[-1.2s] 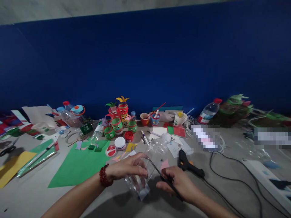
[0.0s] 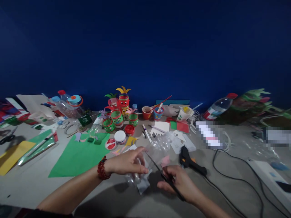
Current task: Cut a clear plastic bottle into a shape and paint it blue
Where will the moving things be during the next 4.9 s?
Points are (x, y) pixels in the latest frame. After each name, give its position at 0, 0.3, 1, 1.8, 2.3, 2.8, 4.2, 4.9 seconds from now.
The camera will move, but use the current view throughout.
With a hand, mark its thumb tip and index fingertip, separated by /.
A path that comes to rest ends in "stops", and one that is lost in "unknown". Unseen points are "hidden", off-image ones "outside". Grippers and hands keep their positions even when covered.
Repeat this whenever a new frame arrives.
clear plastic bottle: (149, 159) (150, 158) (151, 158) (152, 160) (153, 161) (151, 159) (146, 155) (144, 151)
black scissors: (165, 176) (166, 174) (168, 177) (169, 176) (168, 178) (168, 174) (175, 177) (170, 174)
left hand: (148, 173)/(150, 153) (151, 171)/(152, 153) (149, 170)/(151, 151) (150, 171)/(154, 157) (153, 174)/(154, 159) (152, 168)/(153, 155) (147, 160)/(150, 150) (148, 165)/(149, 153)
right hand: (155, 185)/(172, 182) (158, 184)/(175, 181) (158, 185)/(176, 182) (163, 187)/(168, 182) (160, 189)/(166, 181) (161, 182)/(178, 181) (171, 191)/(185, 186) (162, 185)/(181, 184)

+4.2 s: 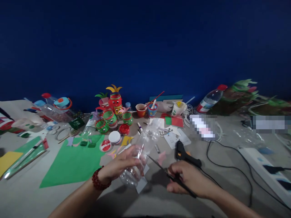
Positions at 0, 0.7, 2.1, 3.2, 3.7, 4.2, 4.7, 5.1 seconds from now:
clear plastic bottle: (140, 155) (139, 151) (137, 148) (141, 149) (140, 155) (145, 159) (146, 161) (146, 158)
black scissors: (170, 174) (165, 171) (159, 167) (160, 166) (161, 167) (163, 172) (163, 174) (162, 170)
left hand: (140, 160)/(144, 149) (142, 165)/(143, 152) (137, 153)/(136, 141) (143, 160)/(139, 140) (142, 160)/(144, 147) (147, 170)/(148, 151) (149, 173)/(149, 151) (147, 169)/(148, 151)
right hand: (165, 189)/(180, 181) (158, 183)/(176, 179) (149, 172)/(164, 175) (151, 172)/(167, 174) (154, 175)/(172, 174) (154, 182)/(171, 179) (153, 183)/(169, 181) (154, 177)/(171, 181)

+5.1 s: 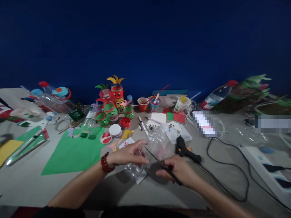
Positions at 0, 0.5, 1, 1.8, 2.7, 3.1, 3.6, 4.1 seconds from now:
clear plastic bottle: (147, 153) (147, 153) (148, 151) (153, 152) (154, 150) (153, 151) (151, 157) (152, 153)
black scissors: (163, 165) (163, 167) (163, 169) (166, 171) (166, 169) (166, 171) (163, 174) (165, 168)
left hand: (148, 163)/(150, 146) (150, 166)/(150, 146) (148, 165)/(147, 143) (155, 171)/(150, 143) (155, 168)/(150, 144) (153, 172)/(149, 146) (148, 178)/(150, 154) (150, 171)/(150, 152)
right hand: (154, 171)/(171, 176) (154, 172)/(171, 174) (156, 172)/(174, 178) (155, 180)/(173, 178) (157, 173)/(174, 180) (157, 175)/(176, 179) (154, 184)/(171, 182) (156, 176)/(174, 177)

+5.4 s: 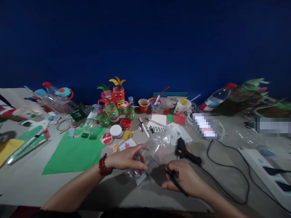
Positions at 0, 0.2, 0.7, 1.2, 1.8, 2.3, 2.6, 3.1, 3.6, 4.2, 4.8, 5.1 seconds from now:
clear plastic bottle: (152, 152) (152, 152) (154, 154) (155, 153) (155, 150) (154, 152) (155, 155) (154, 154) (154, 156) (155, 158) (154, 156) (156, 155)
left hand: (147, 170)/(149, 153) (148, 173)/(150, 152) (152, 174)/(153, 154) (153, 168)/(152, 155) (151, 171)/(149, 150) (152, 174)/(150, 152) (153, 173)/(150, 152) (152, 170)/(148, 150) (150, 175)/(149, 156) (154, 176)/(152, 162) (156, 172)/(151, 161) (155, 169)/(151, 159)
right hand: (159, 185)/(173, 181) (158, 187)/(171, 180) (158, 180)/(170, 176) (160, 176)/(177, 178) (162, 180)/(181, 183) (159, 184)/(174, 181) (159, 185)/(172, 180) (159, 176)/(179, 178) (161, 182)/(180, 184) (162, 188)/(176, 181) (163, 183)/(178, 179) (162, 178)/(178, 178)

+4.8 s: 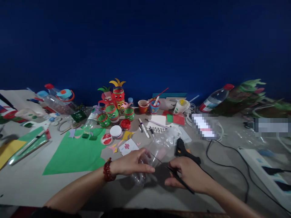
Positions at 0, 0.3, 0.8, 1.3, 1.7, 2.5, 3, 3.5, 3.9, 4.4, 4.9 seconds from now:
clear plastic bottle: (154, 156) (155, 154) (156, 152) (156, 152) (155, 151) (152, 151) (154, 147) (154, 143) (147, 146) (148, 147) (147, 136)
black scissors: (172, 172) (170, 169) (172, 169) (173, 167) (173, 170) (172, 171) (171, 168) (205, 138) (184, 137) (189, 138) (186, 138)
left hand: (155, 171)/(150, 161) (154, 168)/(151, 159) (156, 165)/(151, 159) (157, 166)/(152, 159) (155, 168)/(150, 156) (150, 167)/(149, 153) (149, 164)/(147, 148) (143, 154)/(141, 139) (142, 154)/(140, 137) (147, 158)/(140, 141) (130, 144)/(126, 120)
right hand: (162, 182)/(177, 178) (161, 177)/(177, 177) (164, 177)/(182, 176) (165, 176)/(183, 175) (166, 177)/(185, 180) (163, 180)/(178, 179) (164, 175)/(176, 172) (196, 144)/(187, 141) (172, 140)/(170, 136) (175, 137)/(173, 134) (176, 138)/(173, 139)

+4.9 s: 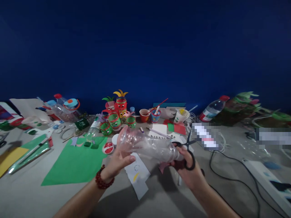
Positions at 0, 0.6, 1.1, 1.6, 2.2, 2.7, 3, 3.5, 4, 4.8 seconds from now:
clear plastic bottle: (149, 145) (142, 147) (142, 154) (144, 154) (148, 153) (150, 161) (151, 161) (149, 165) (146, 162) (147, 161)
black scissors: (186, 148) (166, 167) (172, 175) (172, 171) (175, 170) (170, 170) (169, 168) (167, 171) (165, 169) (165, 170)
left hand: (133, 152)/(129, 129) (145, 156)/(142, 138) (147, 160)/(146, 145) (150, 161)/(146, 146) (149, 163)/(147, 146) (156, 172)/(152, 153) (155, 173)/(154, 153) (153, 168)/(154, 152) (150, 166)/(152, 152) (150, 165)/(150, 153)
right hand: (177, 148)/(174, 149) (155, 173)/(155, 168) (162, 185)/(172, 183) (168, 181)/(180, 179) (173, 179)/(184, 175) (165, 185)/(175, 178) (164, 182)/(175, 179) (162, 184)/(174, 180) (159, 179)/(173, 181) (158, 177)/(174, 183)

